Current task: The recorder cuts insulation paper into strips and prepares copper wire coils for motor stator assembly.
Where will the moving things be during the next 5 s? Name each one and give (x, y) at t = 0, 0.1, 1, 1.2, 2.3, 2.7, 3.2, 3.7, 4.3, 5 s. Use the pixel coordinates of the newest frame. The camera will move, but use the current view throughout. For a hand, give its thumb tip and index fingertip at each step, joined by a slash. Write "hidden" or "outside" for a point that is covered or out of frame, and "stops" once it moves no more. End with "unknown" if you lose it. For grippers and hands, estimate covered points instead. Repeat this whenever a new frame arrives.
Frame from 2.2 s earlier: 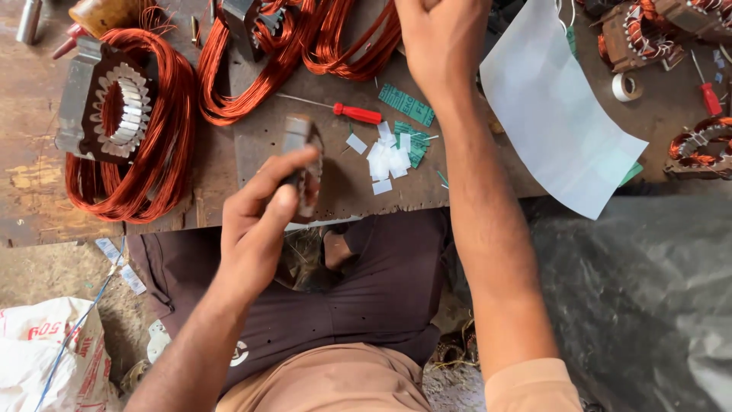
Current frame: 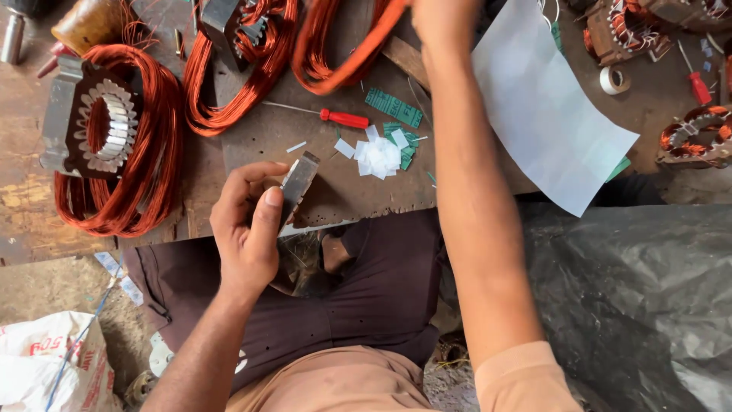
small copper wire coil: hidden hidden (375, 255) (370, 271) (362, 241) (361, 234) (374, 238) (398, 244) (332, 204) (315, 197)
left hand: (274, 191)/(278, 171) (272, 187)/(275, 169) (352, 273)/(358, 266) (346, 277)/(354, 273) (302, 221)/(308, 257) (310, 199)/(317, 238) (312, 231)/(317, 228) (280, 189)/(267, 167) (277, 196)/(282, 193) (271, 196)/(270, 198)

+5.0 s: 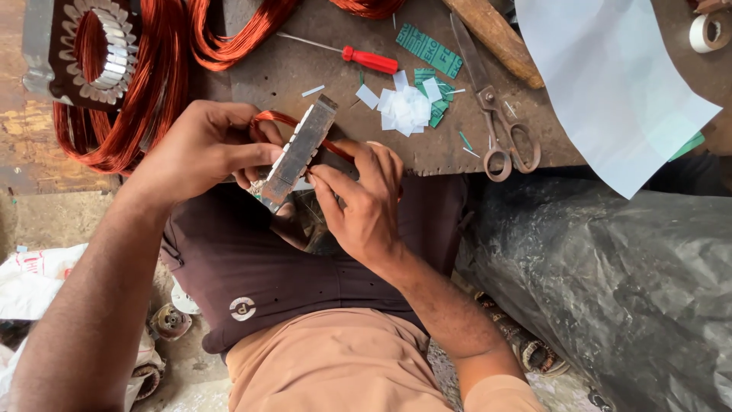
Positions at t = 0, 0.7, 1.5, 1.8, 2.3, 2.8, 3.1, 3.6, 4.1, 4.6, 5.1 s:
small copper wire coil: (327, 151) (315, 170) (318, 172) (320, 168) (331, 176) stops
green insulation paper piece: hidden hidden hidden hidden hidden (434, 111) (449, 111) (381, 236) (351, 183) (323, 155) (323, 152)
left hand: (277, 146)/(277, 148) (279, 136)/(282, 121) (265, 143)/(291, 123) (261, 137)/(289, 121) (281, 133)/(279, 108) (238, 176)/(219, 158) (334, 237)/(334, 227) (367, 243)/(368, 226) (253, 191)/(252, 192) (285, 136)/(283, 117) (286, 130)/(283, 117)
right hand: (313, 180)/(313, 166) (330, 167)/(325, 148) (331, 163)/(332, 144) (336, 162)/(332, 151) (436, 113)/(446, 104) (432, 119)/(445, 113) (449, 122)/(458, 120) (381, 245)/(389, 223) (347, 203)/(354, 187) (325, 161)/(329, 150) (331, 171)/(331, 149)

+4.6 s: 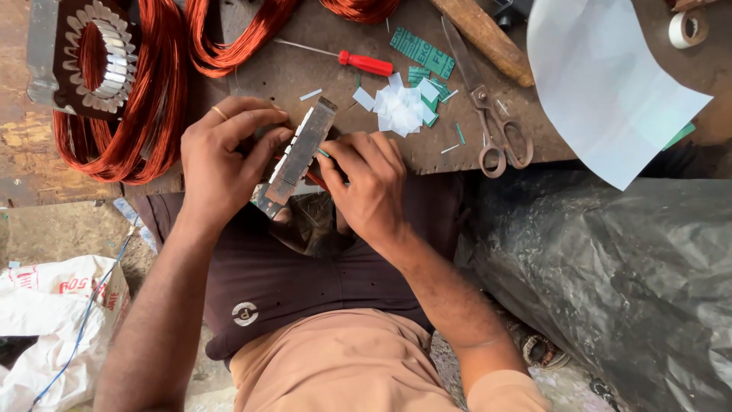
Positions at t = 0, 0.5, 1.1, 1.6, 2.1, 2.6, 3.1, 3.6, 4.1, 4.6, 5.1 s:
green insulation paper piece: hidden hidden hidden (437, 90) (443, 96) (403, 180) (354, 249) (348, 260) (313, 175) (310, 171) hidden
left hand: (285, 134)/(283, 116) (285, 128)/(282, 115) (279, 127)/(277, 115) (273, 121)/(272, 117) (273, 120)/(273, 112) (303, 208)/(289, 192) (344, 264)/(345, 239) (325, 259)/(317, 246) (267, 161)/(273, 147) stops
right hand: (324, 158)/(328, 146) (331, 167)/(330, 146) (377, 160)/(373, 145) (437, 96)/(445, 82) (453, 96)/(456, 85) (425, 186)/(428, 172) (356, 260)/(367, 234) (352, 258)/(359, 237) (315, 183)/(321, 172) (309, 177)/(315, 164) (318, 189)/(310, 167)

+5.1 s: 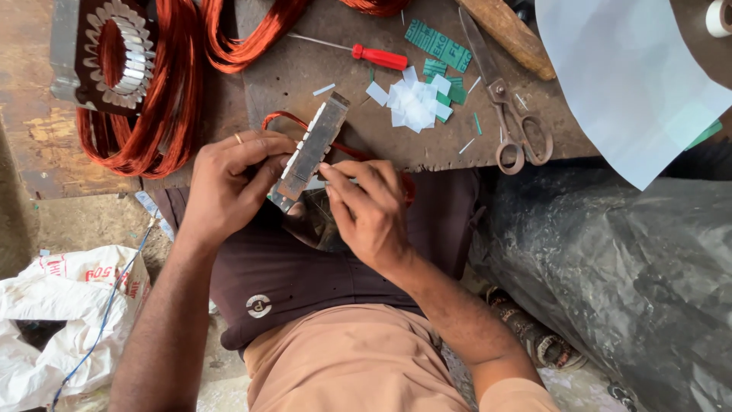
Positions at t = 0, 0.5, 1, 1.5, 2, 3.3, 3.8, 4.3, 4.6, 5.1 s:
small grey metal stator core: (312, 149) (311, 148) (319, 154) (313, 153) (344, 137) (344, 137) (344, 137) (344, 137) (318, 159) (320, 157)
small copper wire coil: (339, 153) (341, 162) (365, 174) (376, 182) (401, 217) hidden (393, 151) (366, 169) (358, 165) (355, 154)
left hand: (282, 161)/(289, 145) (274, 153)/(285, 139) (292, 132)/(294, 115) (299, 139)/(304, 130) (474, 200)/(455, 190) (463, 104)/(440, 97) (453, 89)/(434, 85) (319, 18)/(324, 51) (299, 158)/(310, 144) (311, 173)/(324, 159)
right hand: (331, 186)/(323, 164) (370, 209)/(368, 186) (420, 199)/(413, 197) (446, 216)/(443, 203) (460, 224)/(462, 217) (406, 156)/(396, 153) (409, 146)/(400, 130) (339, 192)/(338, 180) (336, 192)/(336, 181) (326, 186)/(326, 176)

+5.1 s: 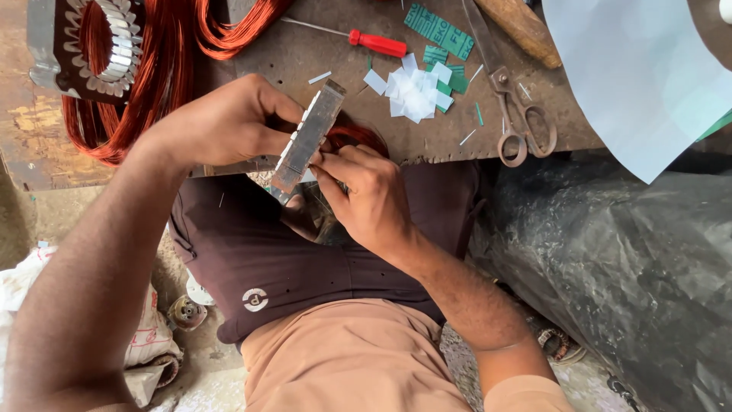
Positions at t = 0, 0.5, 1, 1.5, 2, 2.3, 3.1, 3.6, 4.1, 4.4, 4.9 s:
small copper wire coil: (345, 136) (338, 130) (335, 128) (328, 125) (306, 120) (305, 117) (306, 122) (311, 128) (331, 152) (329, 156) (335, 156)
left hand: (302, 157)/(316, 143) (289, 145)/(291, 140) (288, 141)/(286, 138) (287, 140)/(280, 140) (286, 132)/(285, 124) (284, 127)/(295, 116) (283, 123)/(290, 122) (276, 128)/(276, 107) (280, 123)/(292, 119) (290, 132)/(305, 120) (297, 128)/(300, 123)
right hand: (317, 171)/(317, 160) (316, 172)/(316, 159) (319, 171)/(317, 161) (314, 178)/(314, 163) (313, 174)/(315, 161) (321, 165)/(318, 163) (333, 179)/(321, 157) (375, 152)/(374, 123) (380, 183)/(389, 174) (350, 151)/(350, 134) (371, 165)/(369, 148)

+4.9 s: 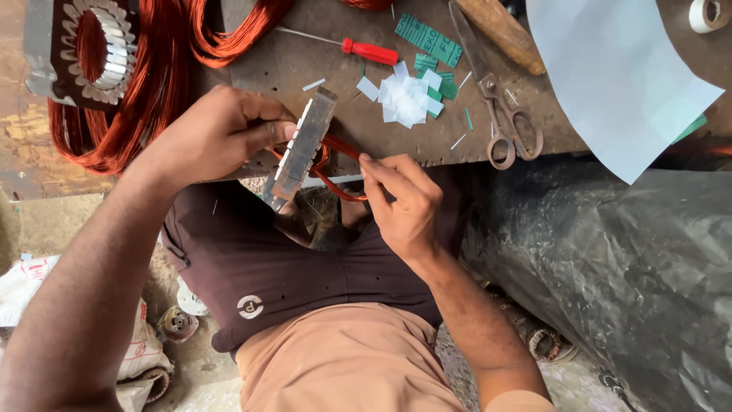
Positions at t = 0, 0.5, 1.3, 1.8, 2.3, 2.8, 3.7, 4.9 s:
small grey metal stator core: (304, 145) (301, 142) (300, 145) (299, 147) (301, 148) (305, 153) (297, 150) (289, 155)
small copper wire coil: (332, 162) (320, 161) (319, 161) (317, 161) (319, 163) (332, 170) (327, 171) (344, 166)
left hand: (293, 135)/(296, 130) (287, 128)/(293, 119) (282, 123)/(289, 113) (290, 130)/(309, 87) (293, 121)/(321, 82) (296, 130)/(316, 97) (286, 131)/(284, 124) (321, 146)/(319, 105)
right hand: (367, 171)/(365, 154) (335, 152)/(328, 133) (330, 142)/(328, 133) (335, 147)/(328, 131) (336, 149)/(328, 133) (370, 167)/(368, 157) (357, 185)/(353, 174) (399, 180)/(390, 169)

